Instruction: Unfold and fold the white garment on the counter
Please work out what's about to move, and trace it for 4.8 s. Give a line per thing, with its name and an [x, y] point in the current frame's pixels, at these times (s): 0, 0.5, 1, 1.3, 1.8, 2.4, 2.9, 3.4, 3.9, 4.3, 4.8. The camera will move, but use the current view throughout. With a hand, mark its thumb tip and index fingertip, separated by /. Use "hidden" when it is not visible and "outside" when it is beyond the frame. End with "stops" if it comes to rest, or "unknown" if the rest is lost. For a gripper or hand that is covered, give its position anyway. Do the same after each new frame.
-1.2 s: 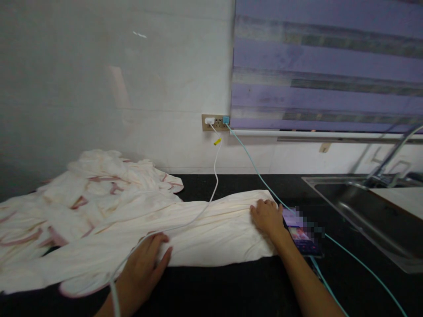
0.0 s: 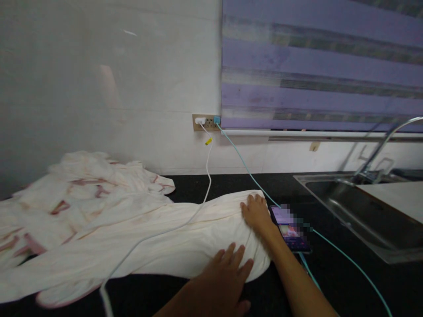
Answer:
left hand: [251, 310]/[254, 265] [276, 272]/[269, 256] [281, 288]/[272, 286] outside/[282, 299] [284, 288]/[271, 283] [284, 296]/[275, 293] [279, 274]/[270, 256] [291, 301]/[283, 279] [295, 316]/[290, 302] outside/[289, 290] [289, 316]/[281, 306]
right hand: [243, 203]/[249, 199] [250, 194]/[250, 199] [244, 203]/[245, 204] [260, 201]/[257, 195] [261, 207]/[256, 200] [267, 210]/[261, 207] [258, 202]/[261, 203] [258, 204]/[261, 207] [259, 201]/[255, 196] [258, 202]/[258, 201] [260, 202]/[258, 201]

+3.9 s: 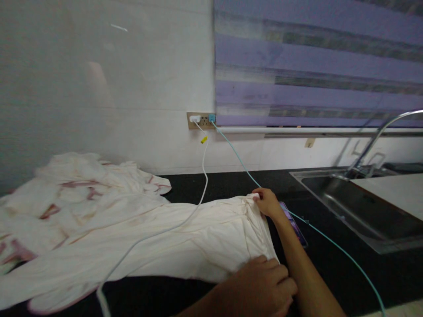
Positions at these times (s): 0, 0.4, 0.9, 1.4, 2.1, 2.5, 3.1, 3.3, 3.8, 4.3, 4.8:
left hand: [291, 308]/[287, 295] outside/[286, 284] [286, 308]/[278, 299] outside/[283, 304] [250, 245]/[248, 222] [231, 227]/[236, 211] [240, 232]/[239, 214] [224, 215]/[221, 205] [204, 209]/[200, 210] [195, 195]/[195, 202] [202, 183]/[199, 180]
right hand: [256, 198]/[252, 194] [254, 199]/[254, 198] [257, 199]/[255, 198] [258, 197]/[255, 190] [243, 205]/[243, 199] [216, 212]/[219, 200] [236, 203]/[241, 196] [242, 203]/[248, 195] [240, 204]/[243, 195] [242, 217]/[246, 199] [240, 218]/[246, 200]

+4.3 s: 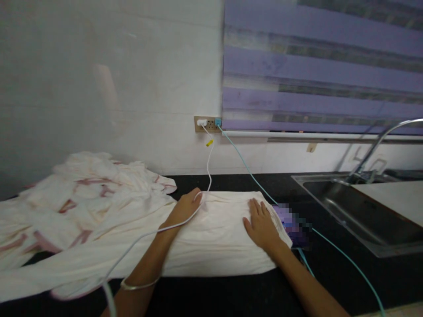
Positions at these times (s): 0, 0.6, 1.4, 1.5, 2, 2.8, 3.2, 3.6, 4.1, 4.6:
white pants: [169, 240] [173, 242] [173, 241] [176, 241] [178, 243] [180, 241] stops
left hand: [201, 195]/[200, 202] [207, 183]/[204, 181] [233, 203]/[232, 208] [243, 189]/[242, 194] [263, 190]/[258, 189] unknown
right hand: [245, 217]/[249, 201] [243, 219]/[249, 202] [249, 215]/[249, 210] [247, 219]/[248, 217] [249, 213]/[249, 209] [254, 206]/[258, 198] [259, 208]/[259, 203] [264, 218]/[261, 210] [258, 225]/[252, 220] [260, 257]/[254, 231]

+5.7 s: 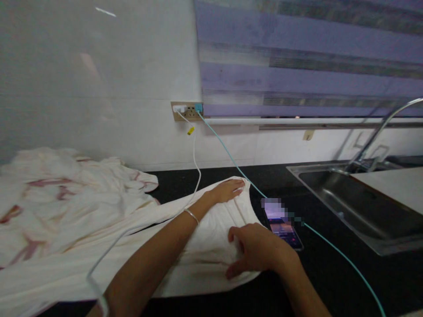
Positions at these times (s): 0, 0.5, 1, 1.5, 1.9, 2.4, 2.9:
white pants: [156, 248] [154, 248] [151, 251] [146, 250] [145, 249] stops
left hand: [241, 190]/[246, 186] [251, 199]/[256, 191] [222, 211]/[223, 204] [200, 225]/[194, 208] [171, 207]/[171, 197] [167, 194]/[165, 196] [150, 180]/[146, 185]
right hand: [229, 280]/[230, 244] [234, 208]/[235, 200] [233, 231]/[237, 204] [224, 214]/[232, 198] [236, 196]/[237, 189] [231, 195]/[231, 184] [229, 197]/[230, 186]

